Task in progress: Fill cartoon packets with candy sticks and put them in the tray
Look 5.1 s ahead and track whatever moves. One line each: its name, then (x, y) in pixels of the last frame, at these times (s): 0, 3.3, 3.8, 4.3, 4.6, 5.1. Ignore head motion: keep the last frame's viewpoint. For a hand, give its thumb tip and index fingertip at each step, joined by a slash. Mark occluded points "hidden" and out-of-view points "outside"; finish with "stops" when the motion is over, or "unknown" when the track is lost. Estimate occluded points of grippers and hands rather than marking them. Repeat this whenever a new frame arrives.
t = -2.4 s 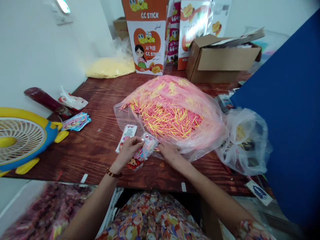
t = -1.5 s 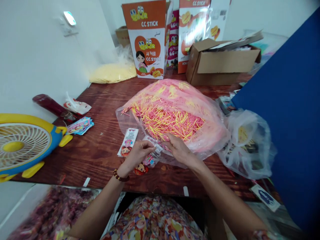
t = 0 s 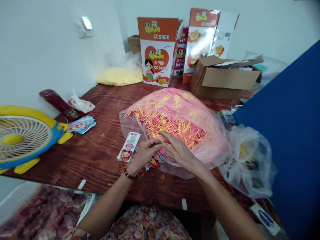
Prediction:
clear cartoon candy packet: (157, 157) (148, 160) stops
clear cartoon candy packet: hidden (122, 147) (121, 147) (123, 148) (122, 148) (129, 149)
bunch of pink candy sticks: (161, 151) (149, 153) stops
left hand: (163, 145)/(163, 145) (123, 137)/(121, 137) (124, 136)/(122, 136) (122, 136)/(122, 135) (121, 135)/(122, 135) (133, 135)/(132, 134)

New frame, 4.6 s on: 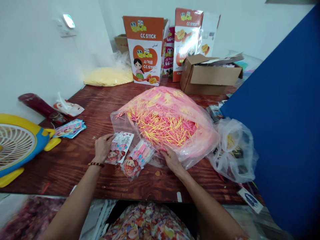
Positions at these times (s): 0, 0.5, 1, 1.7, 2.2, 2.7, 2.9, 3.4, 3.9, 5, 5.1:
clear cartoon candy packet: (115, 149) (121, 149) (145, 164) (147, 165) (149, 164) (154, 157) (156, 154) (158, 149) (159, 140) (151, 145) (151, 145)
bunch of pink candy sticks: (163, 149) (163, 148) (166, 151) (161, 144) (177, 134) (167, 138) (163, 144) (160, 143) (159, 136) (153, 138) (152, 137)
left hand: (114, 136)/(114, 136) (125, 134)/(124, 134) (151, 149)/(148, 151) (156, 150)/(152, 156) (160, 147)/(157, 154) (160, 144)/(160, 147) (161, 142)/(162, 145) (160, 140)/(161, 140) (153, 133)/(156, 131) (157, 143)/(155, 141) (156, 143)/(155, 141)
right hand: (161, 150)/(159, 151) (162, 150)/(165, 154) (164, 151)/(163, 152) (162, 147)/(159, 147) (178, 128)/(176, 127) (164, 135)/(160, 134) (166, 131)/(160, 133) (165, 128)/(160, 131) (166, 135)/(166, 134) (155, 136)/(161, 141) (153, 138)/(160, 141)

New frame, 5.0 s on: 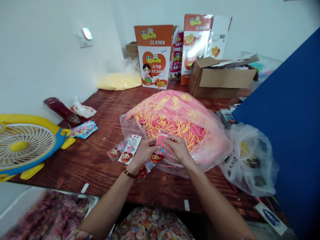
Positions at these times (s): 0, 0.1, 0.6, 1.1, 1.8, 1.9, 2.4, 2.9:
clear cartoon candy packet: (159, 149) (158, 149) (158, 152) (157, 152) (159, 152) (159, 152) (152, 150) (133, 151)
bunch of pink candy sticks: (161, 141) (160, 141) (160, 144) (160, 145) (163, 146) (163, 146) (153, 142) (135, 143)
left hand: (164, 147)/(163, 145) (164, 147)/(162, 144) (163, 150)/(162, 147) (163, 151)/(163, 148) (164, 151)/(164, 152) (164, 151)/(164, 151) (156, 146)/(153, 146) (139, 147)/(136, 149)
right hand: (163, 140)/(169, 145) (161, 142)/(168, 145) (170, 134)/(169, 137) (168, 134)/(174, 142) (173, 141)/(174, 143) (172, 141)/(174, 144) (181, 120)/(183, 122) (173, 140)/(174, 142)

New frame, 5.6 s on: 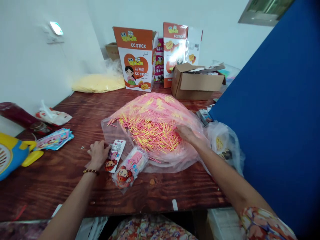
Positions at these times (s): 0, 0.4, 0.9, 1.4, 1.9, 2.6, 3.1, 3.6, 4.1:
clear cartoon candy packet: (103, 158) (100, 159) (108, 156) (130, 172) (141, 176) (146, 170) (150, 164) (151, 161) (147, 152)
bunch of pink candy sticks: hidden (169, 134) (158, 155) (160, 155) (156, 150) (165, 144) (163, 146) (156, 153) (150, 147)
left hand: (109, 145)/(107, 146) (100, 145)/(101, 146) (107, 142)/(104, 141) (138, 155)/(134, 155) (152, 160)/(148, 163) (153, 157)/(150, 164) (154, 155)/(153, 160) (156, 151)/(157, 152) (150, 141)/(152, 140)
right hand: (178, 132)/(177, 135) (167, 132)/(166, 135) (155, 157)/(154, 154) (156, 157)/(155, 159) (156, 153)/(156, 156) (162, 144)/(160, 144) (162, 142)/(159, 142) (161, 141)/(153, 142) (155, 139)/(149, 136)

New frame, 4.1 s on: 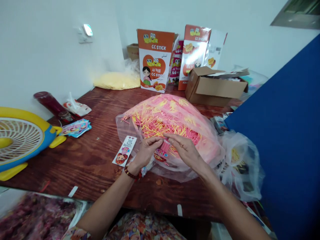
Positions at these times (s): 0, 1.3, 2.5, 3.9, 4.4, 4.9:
clear cartoon candy packet: (162, 152) (160, 152) (141, 164) (134, 195) (87, 215) outside
stack of filled cartoon packets: hidden hidden (141, 168) (134, 197) (94, 211) outside
bunch of pink candy sticks: (163, 147) (162, 145) (145, 157) (132, 190) (87, 212) outside
left hand: (163, 142)/(165, 141) (164, 151)/(162, 152) (142, 163)/(141, 150) (137, 202)/(133, 181) outside/(84, 211) outside
right hand: (169, 140)/(163, 136) (163, 148)/(165, 149) (151, 169)/(152, 162) (135, 206)/(135, 184) (87, 230)/(95, 207) outside

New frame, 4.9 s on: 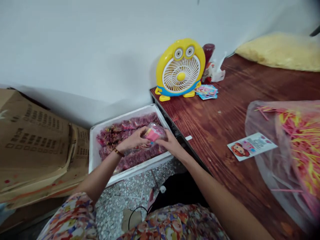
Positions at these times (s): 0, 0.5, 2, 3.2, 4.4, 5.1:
clear cartoon candy packet: (154, 134) (116, 133) (144, 143) hidden hidden hidden
stack of filled cartoon packets: (155, 135) (118, 135) (146, 143) hidden hidden hidden
clear cartoon candy packet: (251, 146) (251, 146) (251, 146) (251, 146) (250, 147) (308, 215)
bunch of pink candy sticks: (153, 134) (117, 131) (143, 143) hidden hidden hidden
left hand: (151, 143)/(153, 134) (115, 138)/(116, 131) (137, 148)/(145, 140) unknown
right hand: (156, 141)/(158, 131) (146, 142)/(146, 141) (156, 149)/(152, 147) (188, 171)/(182, 169) outside outside

